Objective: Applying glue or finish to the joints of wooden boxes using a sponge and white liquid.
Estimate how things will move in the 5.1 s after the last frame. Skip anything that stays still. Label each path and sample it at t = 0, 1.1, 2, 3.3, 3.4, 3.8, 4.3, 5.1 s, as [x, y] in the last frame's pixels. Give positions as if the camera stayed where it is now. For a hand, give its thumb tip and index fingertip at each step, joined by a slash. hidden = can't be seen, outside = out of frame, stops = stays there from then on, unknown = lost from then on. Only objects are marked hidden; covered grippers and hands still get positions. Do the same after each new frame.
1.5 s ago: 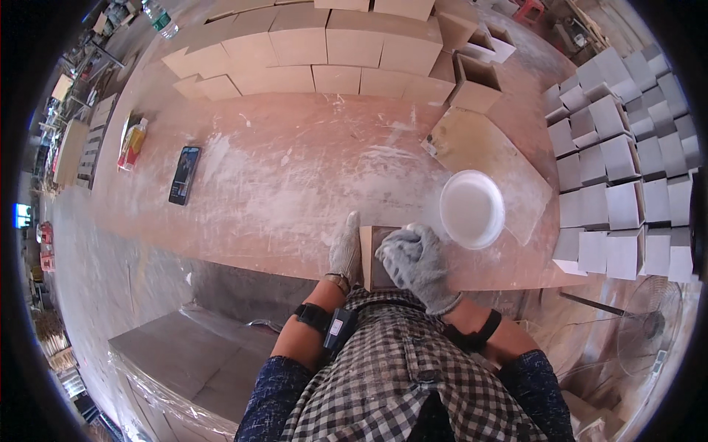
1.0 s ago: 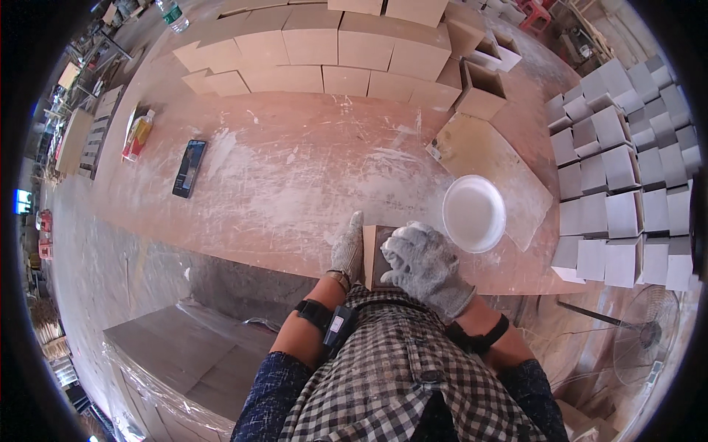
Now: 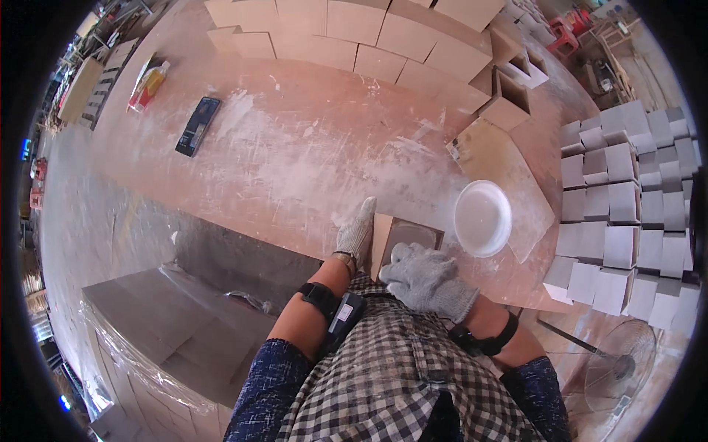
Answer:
small open-topped wooden box: [403, 243] [403, 247] [398, 239] [379, 267] [376, 268] [376, 269] [375, 266] [382, 255]
gray wiping cloth: [400, 276] [443, 233] [446, 258] [411, 281] [409, 278] [408, 287] [419, 277] [402, 287]
left hand: [364, 202]/[369, 220] [366, 214]/[365, 199] [349, 200]/[375, 212] [369, 250]/[362, 257] [366, 249]/[362, 258] [358, 249]/[356, 255] [354, 243]/[359, 246] [361, 235]/[370, 240]
right hand: [392, 285]/[389, 275] [445, 250]/[446, 245] [437, 266]/[442, 257] [414, 255]/[416, 254] [411, 255]/[412, 251] [403, 293]/[395, 284] [421, 255]/[424, 255] [400, 274]/[396, 275]

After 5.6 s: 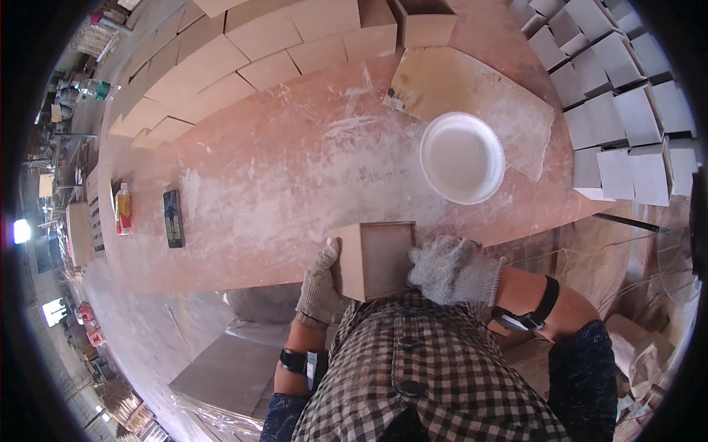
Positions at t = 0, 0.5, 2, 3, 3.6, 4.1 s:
small open-topped wooden box: [374, 261] [371, 251] [355, 247] [362, 235] [346, 239] [358, 236]
gray wiping cloth: [429, 272] [384, 288] [419, 267] [403, 217] [352, 253] [374, 225]
left hand: [332, 242]/[350, 239] [328, 244]/[353, 238] [310, 235]/[337, 223] [316, 228]/[336, 221] stops
right hand: [427, 287]/[422, 280] [378, 299]/[380, 291] [411, 270]/[410, 266] [400, 202]/[403, 191] [332, 233]/[336, 223] [367, 206]/[366, 198]

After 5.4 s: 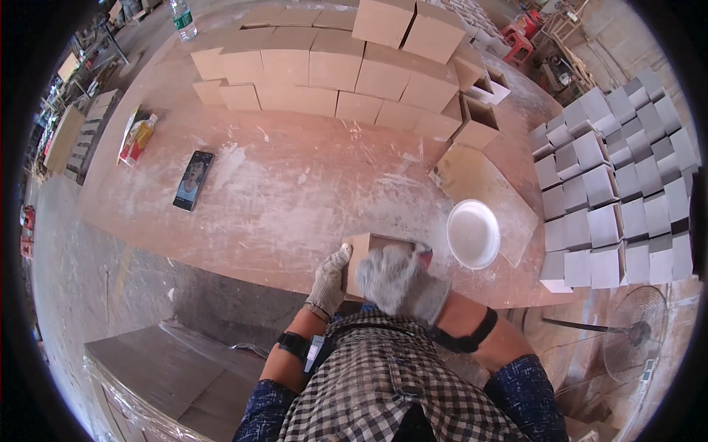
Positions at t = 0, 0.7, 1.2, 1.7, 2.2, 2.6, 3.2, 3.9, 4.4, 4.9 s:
small open-topped wooden box: [370, 259] [372, 257] [377, 255] [379, 260] [375, 265] [376, 269] [375, 268] [376, 267] [374, 274] [377, 269]
gray wiping cloth: [378, 284] [375, 285] [377, 288] [363, 296] [400, 300] [416, 312] [426, 279] [417, 264] [390, 254] [393, 248]
small red-handled tool: [425, 257] hidden hidden hidden hidden hidden [437, 310] [430, 297] hidden hidden
right hand: [370, 287]/[371, 273] [368, 276]/[370, 266] [370, 296]/[378, 264] [356, 304]/[356, 273] [399, 305]/[401, 280] [415, 310]/[417, 295] [426, 277]/[434, 254] [414, 254]/[423, 240] [383, 258]/[380, 234] [386, 257]/[381, 231]

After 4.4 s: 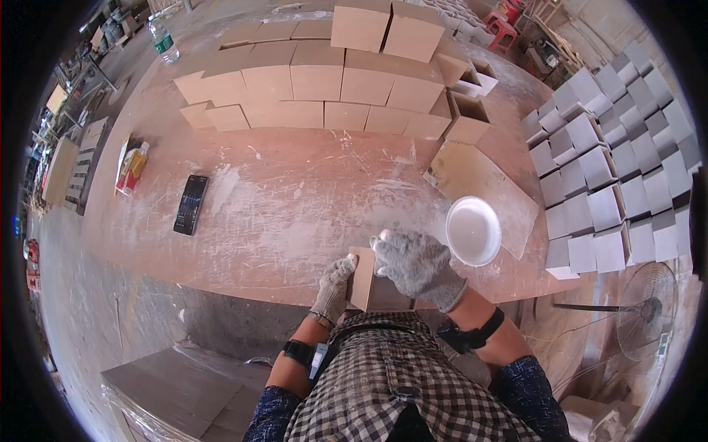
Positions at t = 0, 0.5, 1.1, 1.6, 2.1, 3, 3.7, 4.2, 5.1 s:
small open-topped wooden box: [377, 281] [380, 275] [380, 269] [365, 247] [379, 237] [382, 250] [386, 249] [387, 245] [382, 227]
gray wiping cloth: [391, 261] [393, 255] [416, 293] [464, 263] [469, 258] [433, 260] [444, 279] [413, 225] [423, 221]
small red-handled tool: hidden hidden hidden [446, 300] [465, 292] hidden hidden [440, 244] hidden
left hand: [351, 257]/[358, 262] [353, 251]/[364, 257] [348, 252]/[360, 253] [320, 235]/[330, 229] [399, 265]/[390, 262] [379, 286]/[374, 282] [383, 288]/[379, 282] [387, 280]/[384, 273] [403, 263]/[395, 255]
right hand: [384, 266]/[379, 242] [386, 265]/[379, 240] [409, 303]/[401, 275] [483, 267]/[463, 242] [489, 248]/[467, 240] [429, 267]/[418, 257] [442, 281]/[433, 272] [408, 221]/[408, 206] [419, 216]/[421, 200]

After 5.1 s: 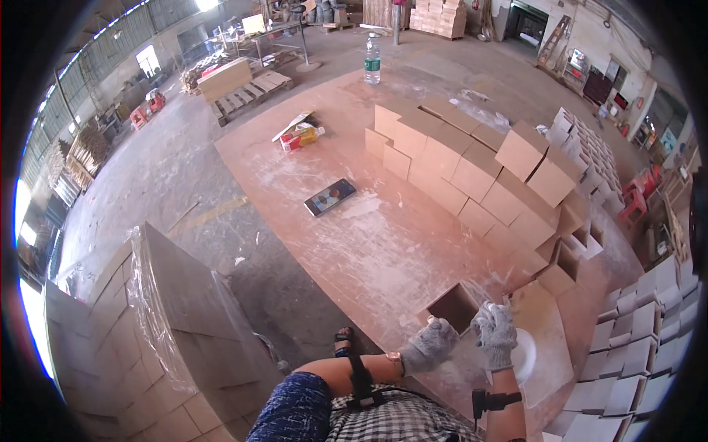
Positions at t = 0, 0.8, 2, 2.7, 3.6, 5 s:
gray wiping cloth: [482, 325] [477, 325] [472, 350] [467, 339] [484, 353] [445, 364]
left hand: [446, 346]/[446, 336] [431, 333]/[432, 326] [430, 334]/[433, 324] [431, 332]/[434, 324] [431, 347]/[449, 328] [425, 347]/[432, 336]
right hand: [483, 320]/[491, 309] [475, 324]/[480, 316] [472, 346]/[477, 337] [456, 341]/[459, 341] [482, 347]/[487, 339] [439, 364]/[439, 355]

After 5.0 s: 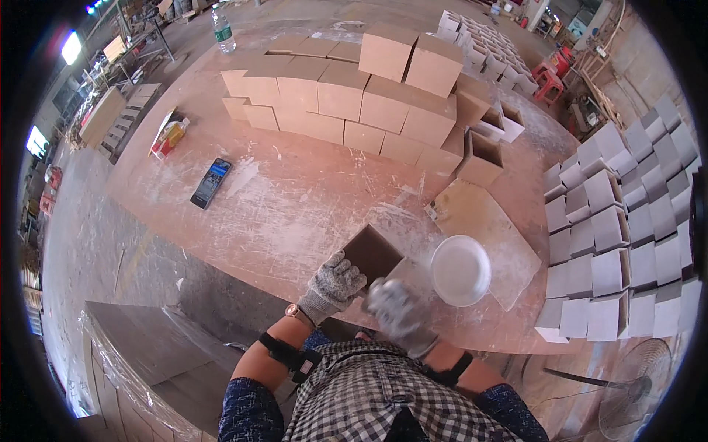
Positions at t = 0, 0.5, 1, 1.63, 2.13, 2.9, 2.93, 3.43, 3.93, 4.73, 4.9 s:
small open-topped wooden box: [371, 257] [367, 255] [371, 254] [374, 255] [355, 240] [373, 238] [373, 239] [370, 240] [370, 240] [364, 230] [378, 236]
gray wiping cloth: [385, 306] [407, 263] [404, 272] [386, 304] [423, 300] [413, 250] [410, 246] [400, 241] [402, 239] [406, 300] [417, 283]
left hand: [359, 294]/[361, 281] [359, 288]/[363, 278] [363, 287]/[366, 277] [364, 291]/[367, 280] [372, 268]/[371, 265] [353, 273]/[361, 253] [356, 273]/[363, 255] [362, 273]/[363, 261] [363, 273]/[362, 260] [372, 261]/[366, 255] [396, 266]/[394, 255]
right hand: [379, 308]/[374, 299] [403, 260]/[404, 253] [399, 268]/[397, 263] [377, 300]/[377, 294] [421, 292]/[424, 282] [415, 244]/[417, 234] [411, 238]/[414, 228] [394, 236]/[398, 232] [399, 230]/[402, 228] [403, 292]/[407, 279] [417, 277]/[422, 266]

